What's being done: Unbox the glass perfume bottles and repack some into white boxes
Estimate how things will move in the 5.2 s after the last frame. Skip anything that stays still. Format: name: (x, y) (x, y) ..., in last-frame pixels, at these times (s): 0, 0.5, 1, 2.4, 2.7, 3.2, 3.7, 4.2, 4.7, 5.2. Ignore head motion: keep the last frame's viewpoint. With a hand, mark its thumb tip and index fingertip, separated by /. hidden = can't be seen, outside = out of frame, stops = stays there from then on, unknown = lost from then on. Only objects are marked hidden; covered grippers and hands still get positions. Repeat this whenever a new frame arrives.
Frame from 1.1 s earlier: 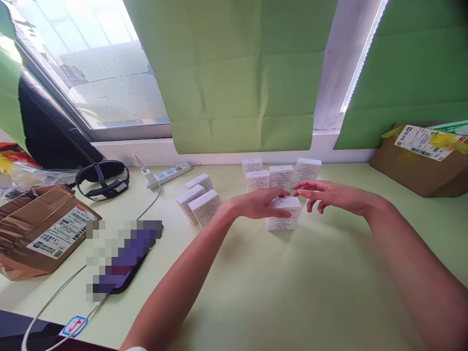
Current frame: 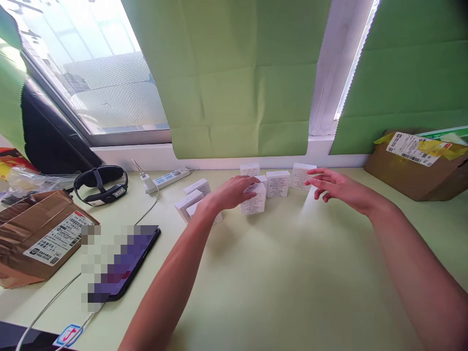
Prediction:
white printed perfume box: (199, 212) (199, 212) (207, 216) (204, 200) (204, 200) (204, 204) (224, 207) stops
white printed perfume box: (188, 206) (188, 206) (188, 206) (234, 188) (230, 187) stops
white printed perfume box: (198, 187) (198, 187) (198, 187) (228, 176) (223, 180) stops
white printed perfume box: (303, 176) (303, 176) (303, 176) (303, 176) (303, 176) (303, 176) (303, 176) (306, 187) (303, 196) (303, 196)
left hand: (258, 194)/(260, 184) (235, 194)/(232, 173) (202, 212)/(187, 192) (232, 182)/(224, 170) (224, 190)/(218, 171) (204, 194)/(203, 182) (221, 205)/(207, 186) (221, 210)/(215, 201) (214, 202)/(207, 192) (216, 203)/(215, 197)
right hand: (311, 180)/(307, 176) (314, 178)/(310, 174) (320, 175)/(313, 170) (325, 171)/(316, 166) (326, 171)/(318, 165) (332, 170)/(324, 163) (317, 181)/(323, 170) (306, 194)/(309, 188) (315, 213)/(323, 196) (315, 214)/(319, 202)

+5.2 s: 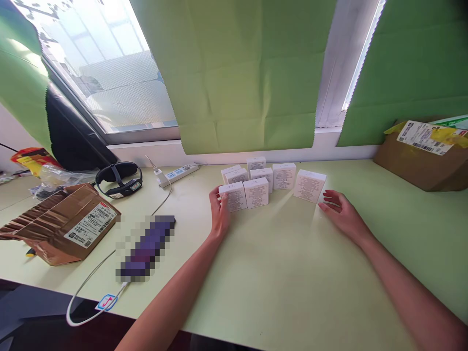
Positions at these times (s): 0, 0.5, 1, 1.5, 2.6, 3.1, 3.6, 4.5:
white printed perfume box: (309, 186) (309, 186) (306, 194) (306, 228) (300, 222) (308, 217) stops
left hand: (225, 193)/(223, 188) (225, 193)/(222, 188) (250, 204)/(247, 191) (286, 216)/(290, 210) (288, 222)/(289, 208) (284, 214)/(283, 216) (282, 214)/(278, 222) (289, 219)/(287, 233)
right hand: (321, 203)/(324, 192) (321, 202)/(325, 192) (313, 194)/(307, 190) (306, 214)/(300, 210) (301, 236)/(294, 205) (304, 233)/(303, 198) stops

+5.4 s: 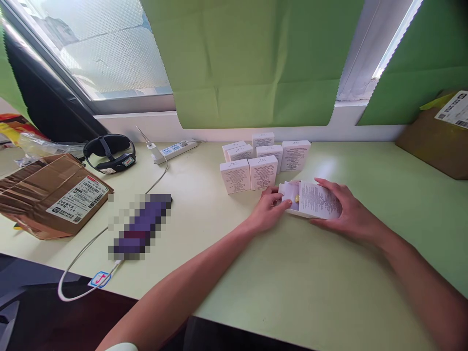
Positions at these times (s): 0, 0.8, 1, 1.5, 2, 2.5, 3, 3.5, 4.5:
white printed perfume box: (320, 201) (311, 211) (312, 208) (313, 207) (316, 203) (314, 205) (317, 204) (309, 203) (304, 200)
white cardboard insert: (292, 195) (282, 209) (285, 208) (285, 206) (285, 202) (289, 208) (292, 206) (280, 200) (275, 201)
left hand: (292, 200)/(293, 208) (286, 188)/(291, 202) (292, 198)/(293, 206) (291, 197)/(294, 204) (290, 196)/(295, 200) (294, 200)/(297, 207) (296, 198)/(299, 204) (287, 193)/(290, 201) (285, 192)/(291, 199)
right hand: (312, 219)/(315, 181) (309, 228)/(303, 191) (310, 225)/(305, 190) (311, 226)/(305, 187) (334, 187)/(320, 184) (335, 183)/(319, 186) (334, 181)/(319, 188) (331, 184)/(326, 190) (328, 200)/(319, 186)

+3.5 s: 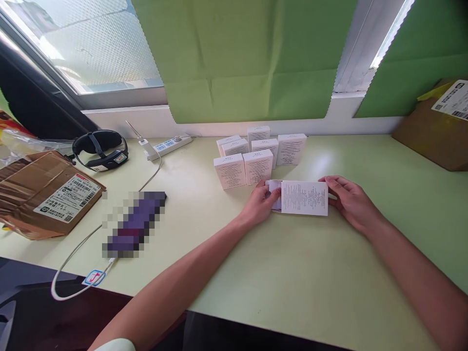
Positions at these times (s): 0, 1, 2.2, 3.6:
white printed perfume box: (305, 198) (300, 195) (302, 199) (313, 204)
white cardboard insert: (276, 195) (271, 196) (274, 198) (287, 206)
left hand: (283, 188)/(286, 197) (280, 187)/(287, 194) (285, 190)/(288, 200) (293, 198)/(295, 205)
right hand: (327, 179)/(322, 184) (323, 194)/(315, 181) (316, 191)/(312, 187) (329, 174)/(317, 189)

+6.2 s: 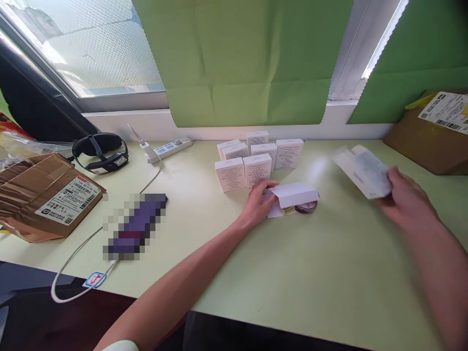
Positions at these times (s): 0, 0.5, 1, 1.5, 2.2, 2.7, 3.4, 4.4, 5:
white printed perfume box: (318, 181) (318, 166) stops
white cardboard insert: (292, 197) (283, 194) (345, 161) (360, 180) stops
round glass perfume bottle: (306, 206) (305, 206) (369, 187) (304, 207) (312, 195) (304, 203) (298, 207) (306, 196) (322, 183)
gold bottle cap: (289, 210) (292, 216) (377, 160) (303, 191) (260, 180) (302, 176) stops
left hand: (277, 193)/(278, 184) (273, 183)/(267, 197) (292, 194)/(289, 175) (292, 196)/(287, 179) (276, 179)/(270, 183) (294, 203)/(298, 189) (290, 194)/(283, 206) (274, 182)/(271, 195) (283, 196)/(284, 183)

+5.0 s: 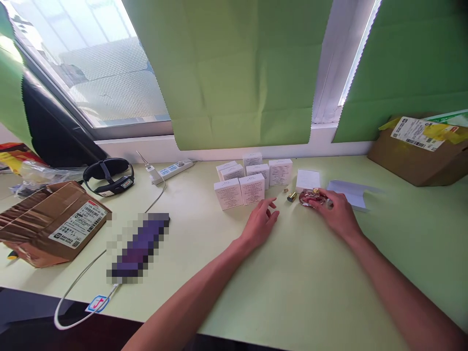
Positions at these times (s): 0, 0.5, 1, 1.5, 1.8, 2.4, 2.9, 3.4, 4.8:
white printed perfume box: (308, 180) (315, 168) (323, 155) (298, 205) (315, 188) (318, 168) (318, 168) (318, 168) (337, 183)
white printed perfume box: (280, 173) (280, 173) (280, 173) (280, 173) (280, 173) (282, 171) (289, 163) (283, 187) (285, 178)
white cardboard insert: (347, 193) (349, 195) (348, 167) (348, 167) (348, 167) (348, 167) (348, 167) (348, 167) hidden
round glass perfume bottle: (313, 199) (309, 198) (309, 198) (330, 192) (340, 190) (338, 189) (338, 189) (338, 189) hidden
right hand: (310, 201)/(314, 190) (360, 195)/(350, 200) (323, 198)/(322, 189) (330, 195)/(335, 192) (339, 194)/(345, 192) (345, 193)/(355, 186) (310, 200)/(312, 187) (305, 211)/(303, 193) (349, 184)/(339, 177)

